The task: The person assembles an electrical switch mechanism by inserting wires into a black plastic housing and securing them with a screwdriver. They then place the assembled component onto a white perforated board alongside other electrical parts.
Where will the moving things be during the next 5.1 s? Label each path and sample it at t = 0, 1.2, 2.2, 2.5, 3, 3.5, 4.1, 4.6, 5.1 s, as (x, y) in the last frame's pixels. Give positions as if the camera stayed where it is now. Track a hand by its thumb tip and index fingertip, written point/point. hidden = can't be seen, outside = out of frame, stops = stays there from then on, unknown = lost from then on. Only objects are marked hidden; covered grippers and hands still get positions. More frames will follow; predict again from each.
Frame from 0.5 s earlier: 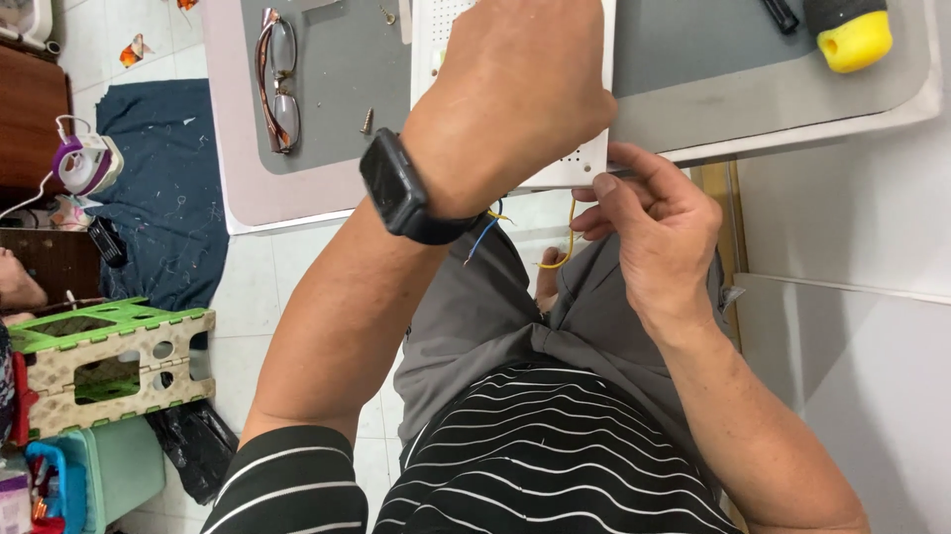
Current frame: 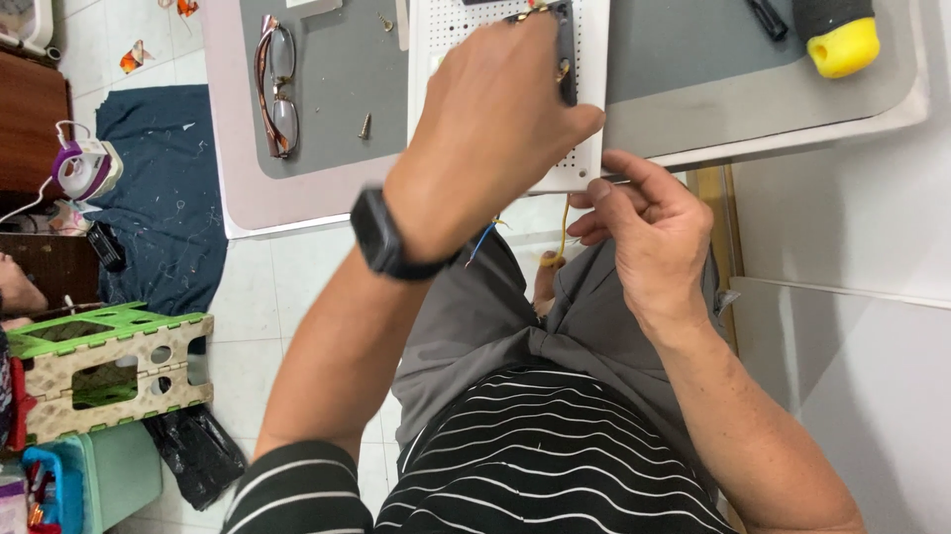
white perforated board with breaker and switch: (505, 52) (473, 55) (483, 31) (500, 3) (503, 61) (503, 69) stops
black socket housing with brass contacts: (559, 52) (534, 55) (512, 72) (498, 84) (502, 86) (515, 149) (510, 115) (513, 105) (523, 95)
left hand: (556, 110)/(527, 83) (476, 178)/(468, 159) (515, 126)/(474, 76) (511, 109)/(477, 76) (515, 110)/(482, 82) (530, 198)/(475, 104) (530, 162)/(468, 80) (537, 141)/(470, 73) (543, 140)/(483, 87)
right hand: (595, 183)/(600, 158) (540, 126)/(573, 91) (515, 152)/(513, 143) (489, 149)/(488, 142) (559, 180)/(582, 133) (541, 224)/(555, 186) (542, 225)/(572, 163) (543, 216)/(568, 154) (545, 214)/(582, 135)

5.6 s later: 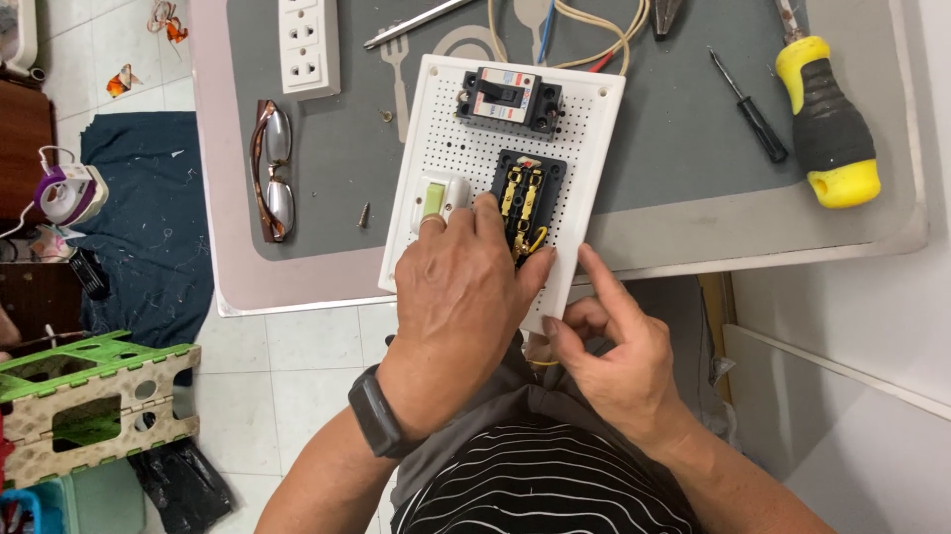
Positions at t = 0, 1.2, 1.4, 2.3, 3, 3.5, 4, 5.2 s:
white perforated board with breaker and switch: (502, 185) (452, 207) (452, 206) (455, 219) (464, 204) (466, 204) (462, 208) (471, 206)
black socket housing with brass contacts: (525, 208) (507, 224) (506, 224) (494, 246) (499, 230) (501, 231) (496, 234) (505, 232)
metal screw: (364, 215) (364, 215) (364, 215) hidden (554, 154) (543, 169) hidden (544, 172)
left hand: (548, 253)/(481, 203) (530, 278)/(456, 236) (530, 272)/(454, 243) (527, 277)/(465, 240) (535, 272)/(462, 235) (537, 273)/(464, 233) (523, 264)/(458, 239) (541, 274)/(468, 234)
right hand: (548, 324)/(584, 249) (547, 210)/(547, 173) (543, 210)/(548, 169) (346, 166)/(321, 156) (555, 167)/(552, 155) (550, 172)/(546, 169) (548, 175)/(556, 179) (555, 183)/(566, 185)

